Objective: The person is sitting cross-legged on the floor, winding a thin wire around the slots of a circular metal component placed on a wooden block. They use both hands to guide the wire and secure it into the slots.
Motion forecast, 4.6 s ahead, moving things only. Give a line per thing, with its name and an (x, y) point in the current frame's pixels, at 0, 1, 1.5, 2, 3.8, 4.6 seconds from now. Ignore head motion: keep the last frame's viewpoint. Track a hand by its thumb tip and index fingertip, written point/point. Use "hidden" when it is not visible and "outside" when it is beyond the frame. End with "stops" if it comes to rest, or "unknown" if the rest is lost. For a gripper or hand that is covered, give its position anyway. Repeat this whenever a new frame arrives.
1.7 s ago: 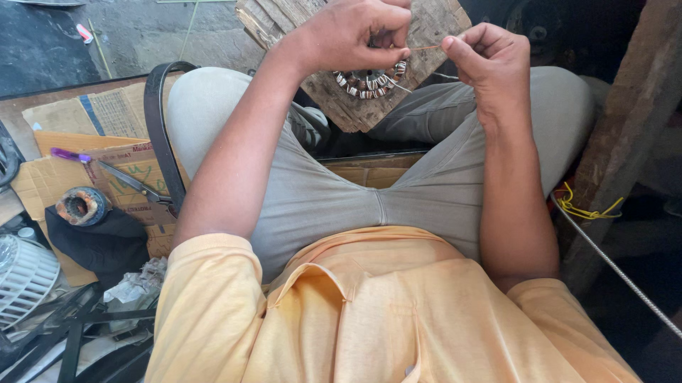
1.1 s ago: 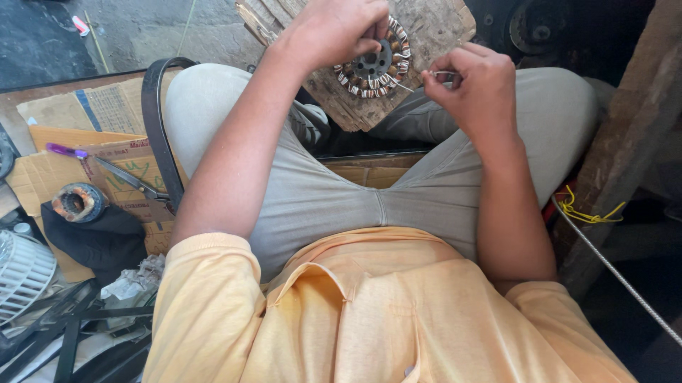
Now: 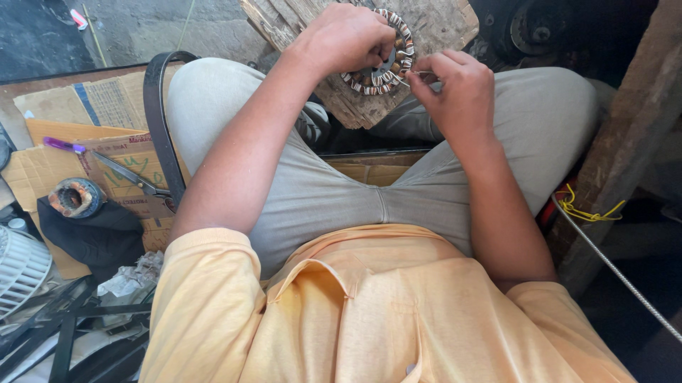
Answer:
thin white winding string: (409, 79) (407, 78) (387, 49) (391, 64) (383, 56) (381, 60)
right hand: (409, 75)/(419, 71) (414, 66)/(424, 68) (414, 67)/(419, 62) (449, 37)/(421, 47) (390, 92)/(400, 75) (401, 75)/(407, 71)

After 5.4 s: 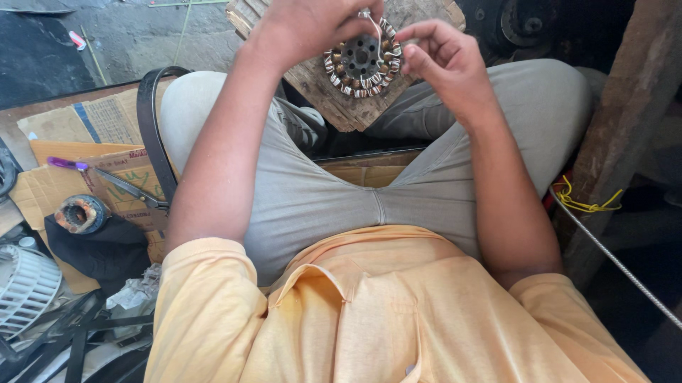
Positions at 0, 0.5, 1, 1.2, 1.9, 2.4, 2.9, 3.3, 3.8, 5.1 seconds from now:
thin white winding string: (379, 40) (427, 20) (425, 59) (415, 65) (432, 19) (422, 40) (453, 35) (407, 47) (438, 43) (415, 51)
left hand: (376, 32)/(370, 13) (363, 22)/(340, 10) (377, 27)/(372, 12) (405, 43)/(393, 27) (387, 43)/(379, 34) (385, 37)/(372, 30) (383, 29)/(371, 21) (386, 42)/(374, 33) (367, 30)/(364, 22) (386, 48)/(386, 41)
right hand: (400, 51)/(394, 33) (466, 10)/(452, 30) (441, 72)/(448, 44) (429, 76)/(440, 20) (400, 57)/(412, 24) (438, 47)/(454, 3) (493, 32)/(497, 25) (420, 47)/(419, 41) (467, 46)/(472, 41) (408, 46)/(416, 40)

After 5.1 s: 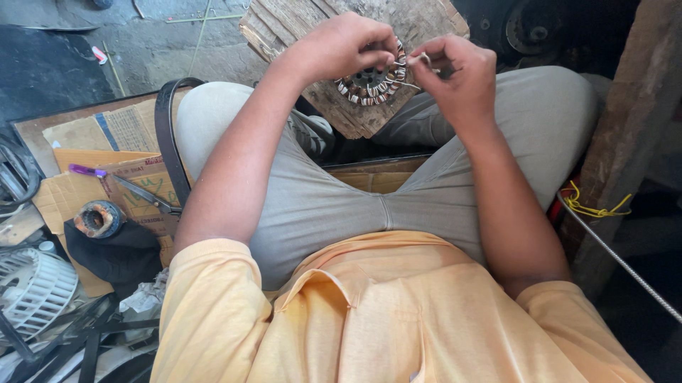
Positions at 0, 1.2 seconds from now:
thin white winding string: (418, 62) (412, 82)
left hand: (390, 59)/(390, 53) (379, 72)/(380, 68)
right hand: (411, 58)/(418, 52) (408, 85)/(419, 76)

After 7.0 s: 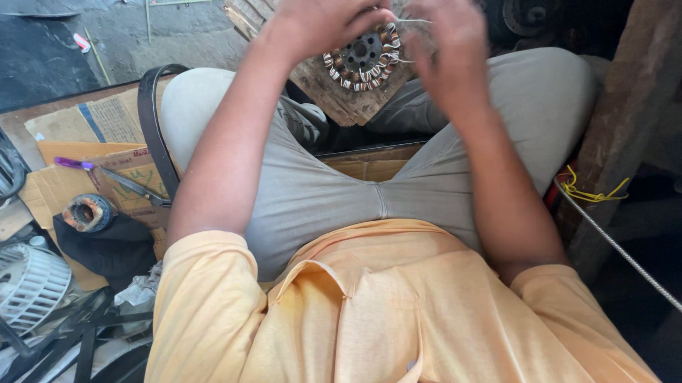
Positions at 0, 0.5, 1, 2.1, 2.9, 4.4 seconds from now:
thin white winding string: (411, 21) (414, 16) (441, 44) (413, 59) (417, 48) (413, 43)
right hand: (417, 45)/(430, 15) (436, 19)/(429, 22) (468, 8)/outside (419, 23)/(422, 21) (418, 41)/(428, 41) (411, 36)/(418, 38)

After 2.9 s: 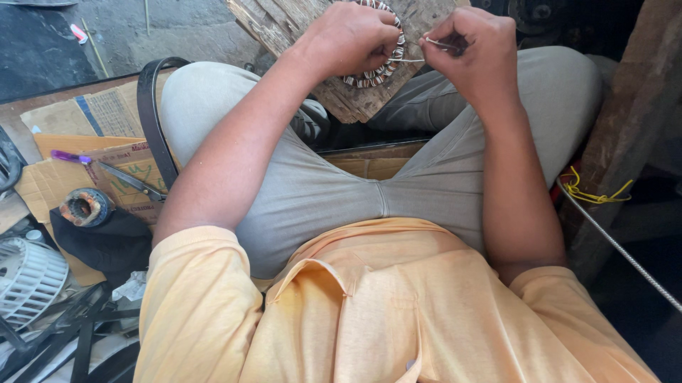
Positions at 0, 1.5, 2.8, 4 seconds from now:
thin white winding string: (426, 48) (421, 43) (411, 46) (415, 64)
right hand: (427, 40)/(437, 41) (419, 35)/(427, 37) (409, 39)/(413, 35) (419, 33)/(423, 30)

